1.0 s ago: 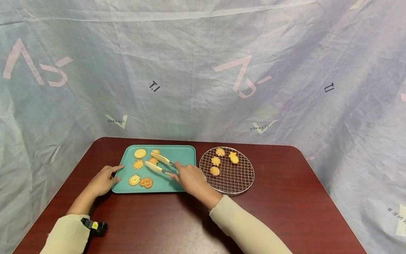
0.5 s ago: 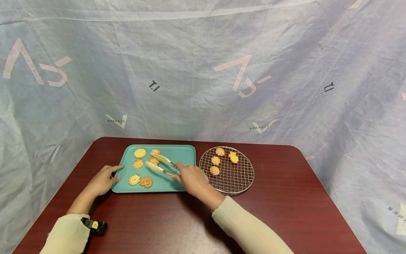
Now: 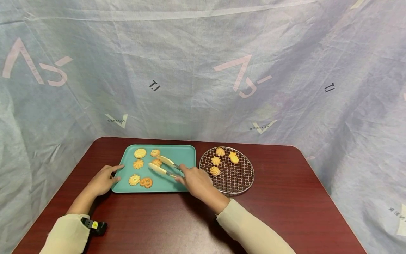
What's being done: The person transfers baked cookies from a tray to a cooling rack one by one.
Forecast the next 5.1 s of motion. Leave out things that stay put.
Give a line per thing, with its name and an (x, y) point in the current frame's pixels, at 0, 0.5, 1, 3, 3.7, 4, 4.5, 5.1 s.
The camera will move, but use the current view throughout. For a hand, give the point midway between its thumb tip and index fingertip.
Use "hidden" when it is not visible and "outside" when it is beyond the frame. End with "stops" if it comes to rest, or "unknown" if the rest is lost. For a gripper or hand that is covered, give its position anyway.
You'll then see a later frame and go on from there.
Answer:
metal tongs with cream tips: (171, 169) (175, 170) (181, 172) (219, 171) (221, 171) (222, 172) (220, 171) (212, 172)
orange flower-shaped cookie: (157, 163) (160, 164) (167, 165) (204, 161) stops
right hand: (178, 176) (182, 176) (189, 178) (227, 177) (229, 179) (229, 179) (228, 178) (220, 178)

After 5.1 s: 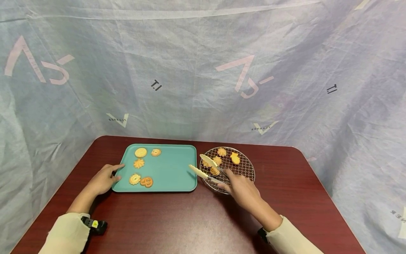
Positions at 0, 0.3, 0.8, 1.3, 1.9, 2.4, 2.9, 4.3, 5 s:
metal tongs with cream tips: (213, 172) (209, 173) (202, 176) (198, 177) (192, 179) (184, 179) (174, 182) (163, 185) (164, 184)
right hand: (221, 179) (216, 179) (210, 182) (206, 183) (199, 183) (190, 182) (181, 184) (171, 190) (172, 189)

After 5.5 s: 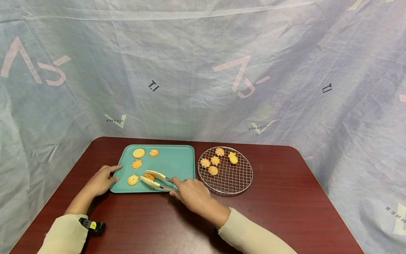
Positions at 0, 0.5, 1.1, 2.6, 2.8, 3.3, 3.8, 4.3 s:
metal tongs with cream tips: (164, 183) (170, 183) (178, 182) (214, 182) (218, 183) (228, 185) (240, 186) (242, 188)
pretzel-shaped cookie: (149, 177) (154, 176) (162, 175) (197, 172) (201, 173) (212, 173) (223, 175) (226, 179)
right hand: (172, 189) (177, 189) (185, 187) (222, 189) (227, 190) (237, 192) (248, 194) (252, 197)

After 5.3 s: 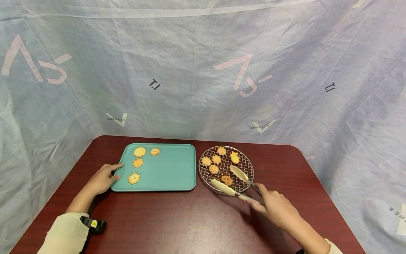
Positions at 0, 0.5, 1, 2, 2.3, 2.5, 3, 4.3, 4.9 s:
metal tongs with cream tips: (242, 188) (240, 187) (232, 184) (210, 172) (204, 168) (201, 166) (194, 165) (175, 160) (170, 157)
right hand: (251, 193) (249, 193) (240, 188) (217, 176) (211, 173) (206, 169) (197, 166) (178, 160) (172, 158)

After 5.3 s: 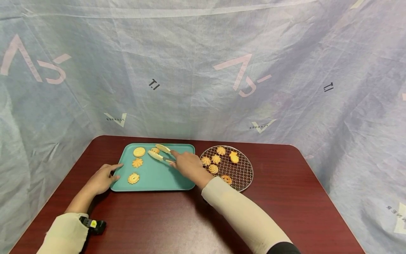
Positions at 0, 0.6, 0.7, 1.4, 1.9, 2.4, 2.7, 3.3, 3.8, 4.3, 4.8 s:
metal tongs with cream tips: (167, 157) (168, 157) (169, 157) (175, 160) (180, 162) (186, 164) (190, 166) (201, 169) (211, 168) (223, 171) (236, 173)
small round cookie with a dark center: (155, 151) (156, 151) (157, 151) (162, 153) (166, 155) (171, 156) (175, 158) (184, 160) (194, 158) (206, 160) (219, 163)
right hand: (170, 158) (171, 159) (172, 159) (178, 162) (184, 165) (190, 167) (194, 170) (205, 172) (216, 173) (228, 176) (241, 178)

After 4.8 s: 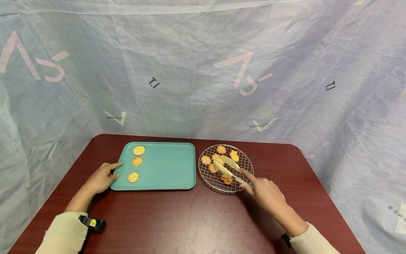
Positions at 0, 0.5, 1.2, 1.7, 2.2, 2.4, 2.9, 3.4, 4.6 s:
metal tongs with cream tips: (236, 173) (242, 175) (242, 175) (238, 176) (231, 176) (227, 177) (216, 178) (206, 179) (180, 179)
small round cookie with a dark center: (219, 162) (226, 165) stops
right hand: (241, 178) (247, 180) (248, 180) (243, 180) (236, 181) (232, 182) (222, 182) (212, 182) (184, 180)

